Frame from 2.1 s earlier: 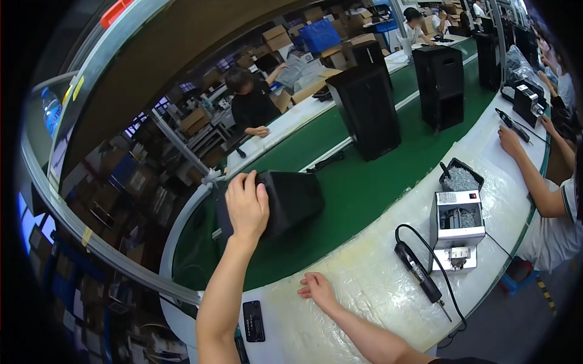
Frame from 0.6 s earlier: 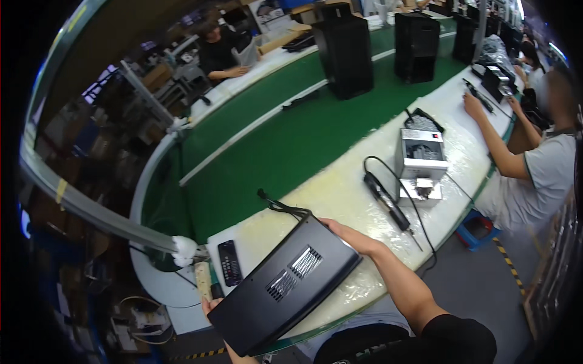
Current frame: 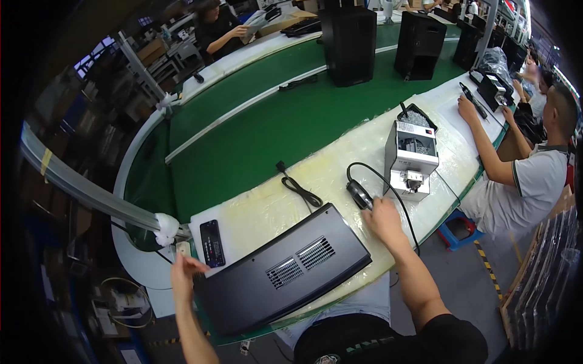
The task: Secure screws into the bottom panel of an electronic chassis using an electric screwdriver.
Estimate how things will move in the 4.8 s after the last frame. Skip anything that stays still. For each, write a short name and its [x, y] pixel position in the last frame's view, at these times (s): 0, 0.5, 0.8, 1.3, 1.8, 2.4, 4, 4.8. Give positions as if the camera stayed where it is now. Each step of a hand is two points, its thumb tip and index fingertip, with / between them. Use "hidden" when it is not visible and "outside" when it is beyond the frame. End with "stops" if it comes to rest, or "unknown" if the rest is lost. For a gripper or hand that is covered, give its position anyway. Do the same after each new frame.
black corded electric screwdriver: [366, 202] [470, 200] [462, 171] [444, 169] [379, 135] [330, 136] [175, 237] [183, 241]
left hand: [180, 254]/[199, 269] [341, 225]/[328, 204] [334, 225]/[323, 206] [339, 224]/[323, 210] [339, 224]/[325, 210] [341, 224]/[323, 213] [275, 264]/[257, 258] [278, 265]/[262, 258]
right hand: [365, 213]/[376, 199] [479, 190]/[472, 172] [458, 158]/[479, 151] [445, 153]/[463, 139] [384, 117]/[400, 54] [305, 154]/[330, 95] [149, 270]/[173, 127] [182, 275]/[173, 182]

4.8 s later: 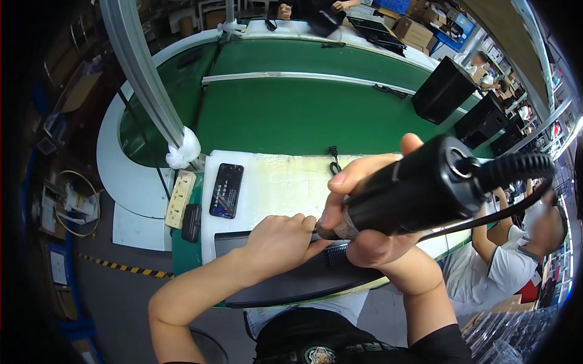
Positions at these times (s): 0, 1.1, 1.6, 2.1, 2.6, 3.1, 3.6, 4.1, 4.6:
black electronic chassis with power cord: [305, 266] [291, 224] [368, 214] [368, 214] [367, 219] [367, 219] [368, 219] [368, 220] [368, 225]
black corded electric screwdriver: [405, 194] [474, 209] [564, 170] [559, 125] [560, 124] [548, 117] stops
left hand: [327, 245]/[304, 231] [329, 141]/[310, 137] [462, 194]/[439, 164] [462, 195]/[436, 162] [463, 199]/[437, 167] [461, 197]/[449, 163] stops
right hand: [354, 234]/[403, 123] [476, 199]/[487, 200] unknown

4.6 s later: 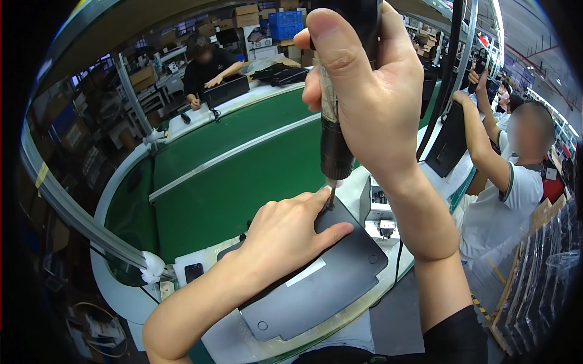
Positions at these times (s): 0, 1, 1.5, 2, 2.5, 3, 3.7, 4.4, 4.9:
black electronic chassis with power cord: [310, 271] [300, 270] [306, 270] [287, 266] [297, 269] [293, 276] [293, 275] [298, 263] [291, 273]
black corded electric screwdriver: [340, 82] [415, 195] [498, 144] [408, 160] [289, 180] [261, 186] [244, 184] [415, 203] [369, 264]
left hand: [345, 230]/[322, 198] [235, 282]/[237, 247] [225, 270]/[243, 248] [276, 189]/[277, 209] [296, 257]/[277, 237] [296, 256]/[282, 233] [293, 256]/[278, 237] [261, 316]/[249, 300] [270, 313]/[256, 300]
right hand: [317, 2]/[327, 5] [406, 189]/[425, 176] [551, 104]/[507, 64] unknown

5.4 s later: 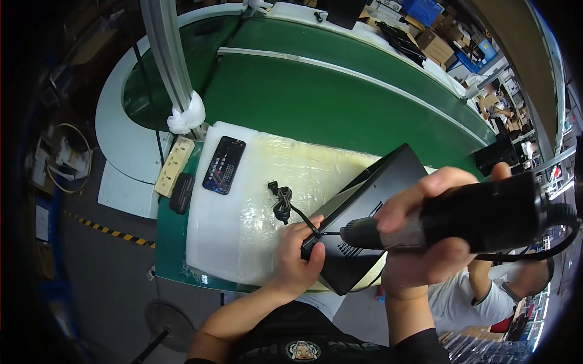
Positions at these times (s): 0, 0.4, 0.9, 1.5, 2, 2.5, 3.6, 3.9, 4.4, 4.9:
black electronic chassis with power cord: [364, 214] [361, 212] [374, 217] [388, 218] [374, 222] [361, 214] [366, 216] [341, 178] [345, 93] [363, 72]
black corded electric screwdriver: [442, 221] [431, 225] [485, 237] [465, 235] [488, 268] [428, 241] [462, 239] [390, 247] [376, 248] [378, 247]
left hand: [320, 244]/[317, 226] [321, 245]/[317, 227] [317, 247]/[306, 223] [312, 251]/[296, 223] [326, 253]/[308, 227] [330, 252]/[311, 228] [279, 220]/[296, 229] [254, 185]/[269, 178] [283, 77]/[289, 73] [331, 45]/[332, 42]
right hand: [457, 258]/[492, 152] [419, 271]/[419, 170] [514, 259]/[520, 192] [470, 228]/[482, 233] [528, 302]/[547, 226] [436, 296]/[486, 161] [478, 243]/[473, 215] [405, 235]/[386, 234] [385, 237]/[372, 225] [384, 237]/[373, 225]

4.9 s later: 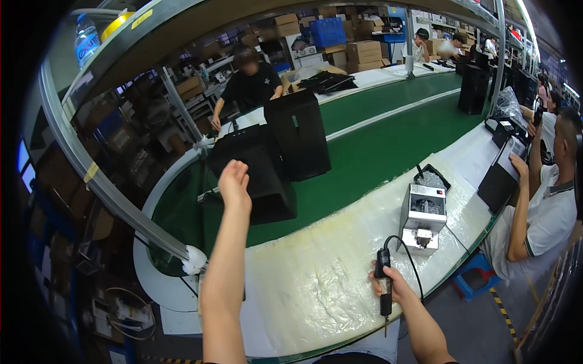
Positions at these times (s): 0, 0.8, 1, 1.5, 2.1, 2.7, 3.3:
black corded electric screwdriver: [384, 280] [387, 253] stops
left hand: [236, 169]/[237, 165] [301, 261]/[306, 259] [296, 260]/[301, 258] stops
right hand: [386, 268]/[374, 264] [362, 246]/[373, 230] [328, 242]/[333, 233] [298, 250]/[294, 249] stops

